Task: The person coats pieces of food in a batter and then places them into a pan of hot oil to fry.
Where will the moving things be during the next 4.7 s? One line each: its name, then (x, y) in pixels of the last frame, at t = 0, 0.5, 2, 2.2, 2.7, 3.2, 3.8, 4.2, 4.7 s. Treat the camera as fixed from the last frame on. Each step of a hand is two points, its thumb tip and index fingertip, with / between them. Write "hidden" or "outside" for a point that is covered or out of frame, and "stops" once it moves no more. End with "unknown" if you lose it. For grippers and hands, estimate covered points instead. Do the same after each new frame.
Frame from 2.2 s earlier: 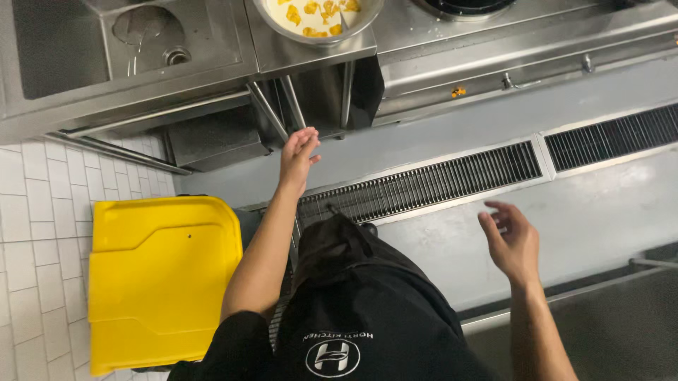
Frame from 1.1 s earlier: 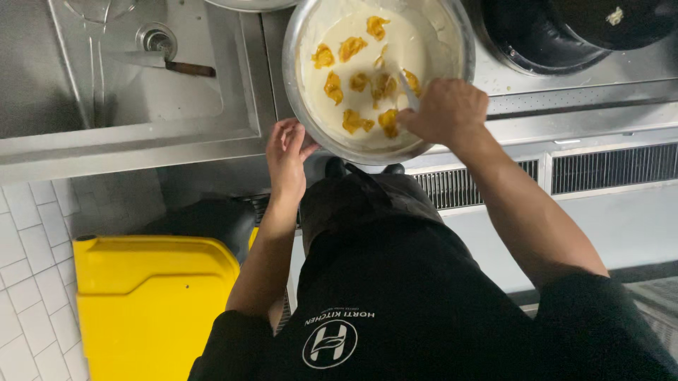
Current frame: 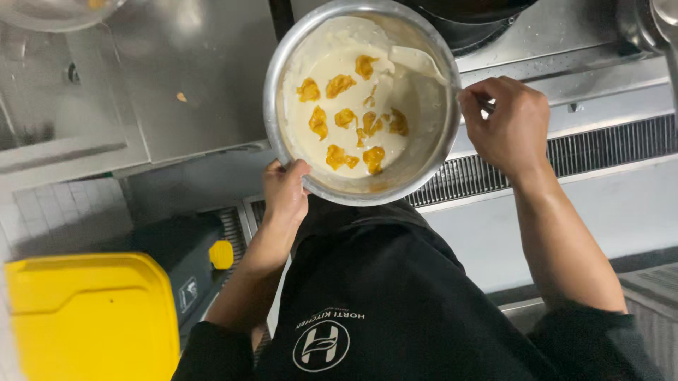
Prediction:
steel mixing bowl of batter: (362, 103) (344, 90) (286, 79) (286, 79) (282, 81) (259, 81) (249, 76) stops
metal spoon: (432, 72) (424, 66) (351, 49) (352, 45) (379, 8) outside outside outside outside
yellow food piece: (364, 67) (345, 48) (281, 40) (282, 38) (317, 2) outside outside outside outside
yellow food piece: (339, 85) (321, 74) (258, 67) (259, 67) (259, 67) (251, 68) (241, 63) (240, 65) (234, 61)
yellow food piece: (308, 90) (287, 80) (226, 84) (226, 86) (229, 87) (224, 90) (215, 86) (213, 88) (208, 85)
yellow food piece: (318, 123) (303, 112) (251, 109) (251, 109) (253, 109) (250, 110) (243, 105) (241, 107) (237, 104)
yellow food piece: (344, 117) (328, 106) (273, 94) (273, 94) (274, 92) (269, 90) (260, 85) (258, 86) (253, 83)
yellow food piece: (337, 157) (322, 145) (276, 134) (276, 134) (277, 133) (277, 132) (269, 125) (268, 128) (263, 125)
left hand: (307, 166)/(305, 159) (319, 165)/(319, 159) (310, 164)/(312, 161) (308, 164)/(310, 159) (301, 163)/(302, 155) (276, 179)/(272, 164) (271, 176)/(268, 159) stops
right hand: (463, 90)/(468, 95) (451, 77)/(459, 81) (385, 54)/(387, 55) (388, 50)/(384, 49) (424, 4)/(423, 7) outside outside outside outside

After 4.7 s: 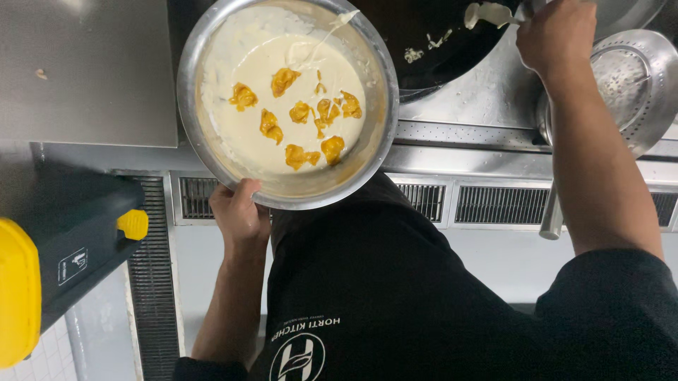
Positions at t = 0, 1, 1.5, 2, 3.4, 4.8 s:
steel mixing bowl of batter: (288, 97) (321, 101) (319, 102) (318, 100) (317, 109) (301, 100)
metal spoon: (502, 17) (368, 63) (349, 65) (347, 64) (351, 84) (497, 14)
yellow food piece: (284, 80) (315, 69) (315, 66) (317, 60) (312, 71) (473, 13)
yellow food piece: (243, 96) (264, 92) (264, 95) (264, 94) (266, 103) (258, 96)
yellow food piece: (271, 126) (288, 125) (289, 127) (288, 125) (291, 132) (285, 124)
yellow food piece: (300, 111) (320, 115) (319, 117) (317, 115) (320, 121) (313, 109)
yellow food piece: (296, 157) (310, 158) (309, 160) (309, 158) (311, 164) (308, 155)
left hand: (255, 181)/(257, 164) (276, 178)/(279, 171) (276, 178)/(280, 170) (278, 178)/(280, 172) (278, 179)/(282, 171) (266, 178)/(269, 168)
right hand: (544, 21)/(546, 17) (399, 74)/(406, 74) (383, 67)/(387, 63) (386, 72)/(390, 68) (392, 90)/(391, 88) (532, 17)/(534, 18)

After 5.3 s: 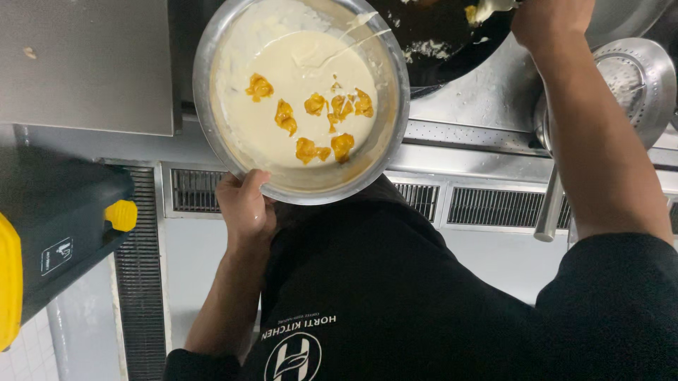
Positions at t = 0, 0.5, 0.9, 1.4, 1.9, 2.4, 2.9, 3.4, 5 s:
steel mixing bowl of batter: (302, 93) (306, 94) (325, 95) (325, 98) (327, 100) (328, 100) (324, 99) (320, 103) (301, 97)
metal spoon: (456, 36) (408, 56) (362, 75) (313, 70) (323, 68) (349, 57) (328, 70) (311, 79) hidden
yellow food piece: (258, 87) (263, 84) (279, 82) (277, 70) (290, 61) (307, 49) (293, 63) (272, 73) hidden
yellow food piece: (315, 104) (317, 104) (327, 107) (324, 112) (326, 114) (327, 114) (324, 112) (321, 114) (313, 104)
left hand: (265, 171)/(267, 162) (266, 172)/(268, 158) (278, 172)/(281, 164) (278, 174)/(281, 162) (281, 171)/(286, 162) (281, 170)/(284, 164) (280, 173)/(283, 162) (277, 172)/(282, 161) (264, 176)/(267, 163)

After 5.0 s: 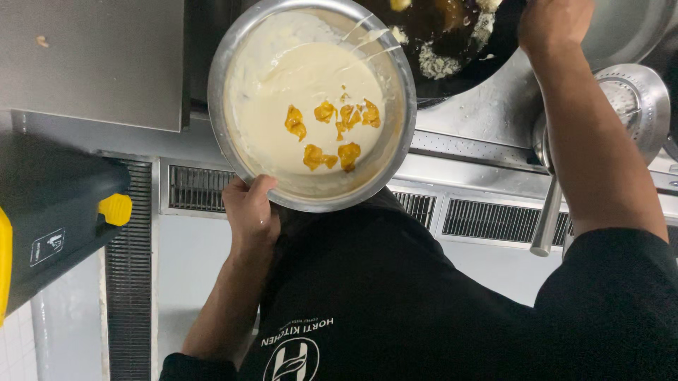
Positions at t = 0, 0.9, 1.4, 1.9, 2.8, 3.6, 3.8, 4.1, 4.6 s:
steel mixing bowl of batter: (312, 104) (308, 104) (308, 103) (312, 102) (330, 106) stops
metal spoon: hidden hidden (503, 4) (461, 30) (361, 92) (342, 96) (356, 84) (339, 101) (321, 84)
yellow food piece: hidden (489, 3) (485, 6) (462, 10) hidden hidden hidden hidden hidden
yellow food piece: (296, 122) (293, 124) (294, 123) (295, 120) (297, 113) (301, 100) (305, 98) (299, 102) (280, 75)
left hand: (271, 178)/(275, 167) (271, 181)/(270, 164) (270, 180)/(272, 165) (274, 175)/(275, 165) (282, 180)/(287, 165) (283, 178)/(289, 165) (286, 179)/(290, 167) (286, 174)/(291, 166) (287, 172)/(292, 165)

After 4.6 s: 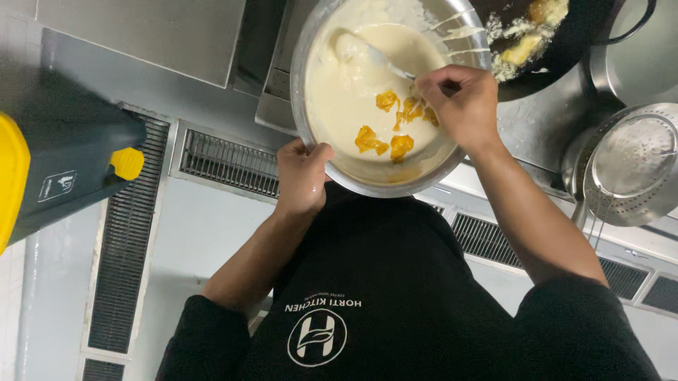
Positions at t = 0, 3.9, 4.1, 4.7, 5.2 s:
steel mixing bowl of batter: (391, 85) (374, 73) (384, 75) (394, 78) (396, 77)
metal spoon: (386, 64) hidden hidden (434, 85) (428, 92)
yellow food piece: (387, 101) (385, 81) (390, 83) (390, 83) (391, 89)
yellow food piece: (367, 139) (369, 125) (373, 127) stops
left hand: (330, 146)/(335, 140) (322, 145)/(325, 130) (327, 146)/(328, 130) (330, 147)/(335, 139) (330, 144)/(334, 138)
right hand: (421, 82)/(423, 83) (662, 4)/(656, 17) (604, 32)/(607, 42) (474, 84)/(483, 81) (472, 91)/(479, 86)

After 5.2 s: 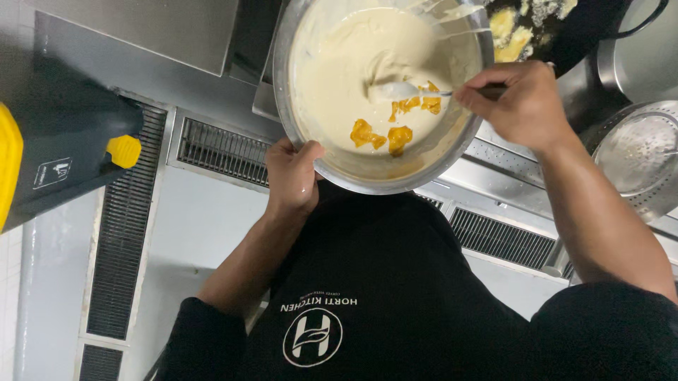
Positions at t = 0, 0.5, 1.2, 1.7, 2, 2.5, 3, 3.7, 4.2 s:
steel mixing bowl of batter: (383, 77) (379, 76) (376, 78) (367, 78) (358, 71) (353, 70) (353, 68) (372, 75) (371, 73)
metal spoon: (417, 92) (443, 71) (390, 83) (453, 19) hidden hidden hidden (401, 77) (388, 96)
yellow food piece: (379, 89) (396, 70) (350, 79) (406, 6) hidden hidden hidden hidden hidden
yellow food piece: (362, 132) (360, 132) (357, 132) (353, 133) (351, 128) (348, 127) (350, 127) (356, 130) (348, 117)
left hand: (316, 146)/(320, 139) (316, 148)/(321, 139) (316, 146)/(320, 140) (310, 149)/(314, 136) (305, 147)/(307, 127) (301, 145)/(305, 130) (302, 147)/(306, 133) (308, 148)/(312, 138) (309, 149)/(314, 141)
right hand: (462, 91)/(469, 86) (484, 79)/(491, 76) (431, 89)/(437, 88) (507, 36)/(514, 40) outside/(613, 3) (555, 31)/(555, 40) (585, 13)/(583, 17) (433, 92)/(439, 89) (423, 105)/(430, 101)

